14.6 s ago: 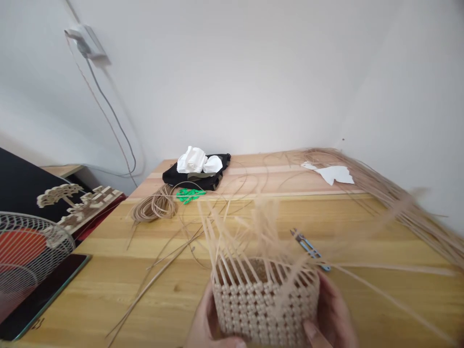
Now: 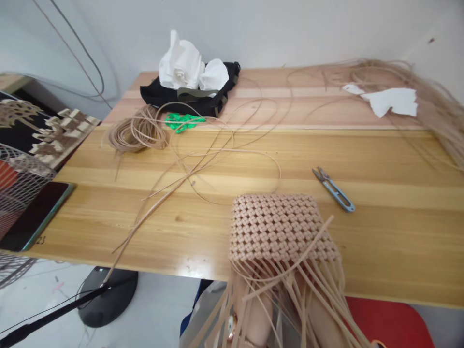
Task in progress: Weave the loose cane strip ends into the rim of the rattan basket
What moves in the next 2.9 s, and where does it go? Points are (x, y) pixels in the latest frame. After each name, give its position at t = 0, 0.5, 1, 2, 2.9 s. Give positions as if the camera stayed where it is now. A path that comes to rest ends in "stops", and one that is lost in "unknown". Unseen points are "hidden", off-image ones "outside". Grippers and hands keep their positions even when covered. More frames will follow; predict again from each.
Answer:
woven rattan basket: hidden (274, 231) (277, 206) (276, 204) (285, 227)

